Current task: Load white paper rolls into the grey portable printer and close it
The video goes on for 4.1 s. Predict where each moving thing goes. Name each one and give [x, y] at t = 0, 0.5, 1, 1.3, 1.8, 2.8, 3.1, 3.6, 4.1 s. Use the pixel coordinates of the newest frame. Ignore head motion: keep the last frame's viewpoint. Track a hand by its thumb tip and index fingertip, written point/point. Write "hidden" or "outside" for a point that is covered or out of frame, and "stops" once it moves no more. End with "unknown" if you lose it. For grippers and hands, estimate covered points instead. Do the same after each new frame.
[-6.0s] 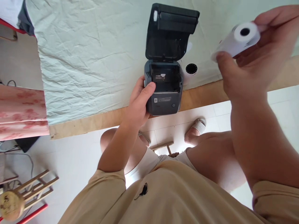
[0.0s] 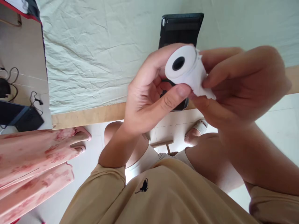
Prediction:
grey portable printer: [176, 78] [176, 78] [174, 76] [175, 76] [175, 75] [176, 71] [178, 71] [175, 71] [179, 71]
white paper roll with narrow core: [187, 70] [190, 58] [186, 61] [185, 64] [187, 67] [180, 66] [182, 71] [176, 80] [179, 84]
right hand: [168, 95]/[184, 80] [185, 73]/[192, 63] [187, 72]/[183, 56] [189, 73]/[186, 58] [190, 83]/[185, 63] [190, 71]/[185, 76] [196, 73]/[191, 77] [181, 100]/[185, 94] [232, 49]/[223, 25]

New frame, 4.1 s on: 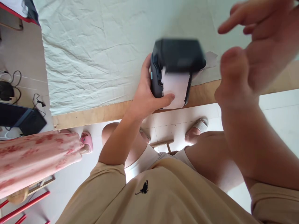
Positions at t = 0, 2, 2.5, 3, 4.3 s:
grey portable printer: [175, 70] [171, 83] [174, 78] [174, 77] [172, 70]
white paper roll with narrow core: [176, 83] [167, 73] [175, 97] [171, 97] [266, 28]
left hand: [170, 100]/[154, 53] [159, 103]/[157, 71] [156, 78]/[165, 66] [140, 66]/[163, 73] [141, 65]/[164, 64]

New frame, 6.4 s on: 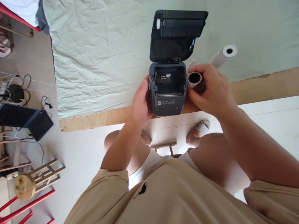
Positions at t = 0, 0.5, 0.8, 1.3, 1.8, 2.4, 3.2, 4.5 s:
grey portable printer: [169, 80] [169, 80] [169, 79] [169, 79] [168, 79] [168, 80] [170, 86] [167, 84]
white paper roll with wide black core: [194, 80] [195, 79] [194, 78] [210, 63] [177, 70] [166, 88] [172, 104] [168, 102]
left hand: [136, 71]/[163, 79] [141, 75]/[162, 78] [148, 75]/[161, 77] [155, 77]/[162, 79] [157, 77]/[163, 80] [155, 79]/[162, 82] [170, 94]/[163, 78] [140, 72]/[156, 80]
right hand: [189, 91]/[185, 76] [189, 88]/[186, 71] [192, 90]/[185, 69] [192, 84]/[209, 56] [176, 73]/[177, 75] [164, 108]/[171, 105] unknown

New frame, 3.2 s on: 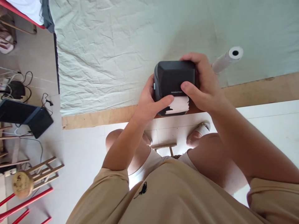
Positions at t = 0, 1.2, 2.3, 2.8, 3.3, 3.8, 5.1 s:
grey portable printer: [175, 86] [171, 84] [177, 79] [174, 76] stops
white paper roll with narrow core: [228, 59] [228, 59] [228, 59] [228, 59] [228, 59] [208, 71] [174, 85]
white paper roll with wide black core: [177, 104] [174, 102] [182, 89] [223, 67] [265, 44] [261, 44] [261, 44]
left hand: [175, 93]/[167, 78] [145, 72]/[160, 80] [158, 74]/[168, 75] [159, 76]/[166, 74] [157, 73]/[168, 72] [158, 74]/[167, 74] [160, 75]/[166, 76]

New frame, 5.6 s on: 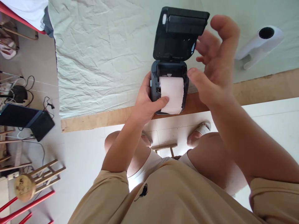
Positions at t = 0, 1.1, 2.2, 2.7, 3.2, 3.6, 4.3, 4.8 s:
grey portable printer: [170, 78] [167, 84] [169, 78] stops
white paper roll with narrow core: [171, 88] [170, 99] hidden [216, 54] [200, 60] stops
white paper roll with wide black core: [256, 43] [256, 43] [256, 43] [256, 43] [256, 43] [239, 46] [245, 48] hidden
left hand: [172, 94]/[162, 75] [146, 75]/[159, 79] [139, 67]/[166, 74] [138, 68]/[164, 75] [140, 71]/[164, 75] [135, 67]/[163, 72] [137, 67]/[164, 73] [160, 78]/[164, 79]

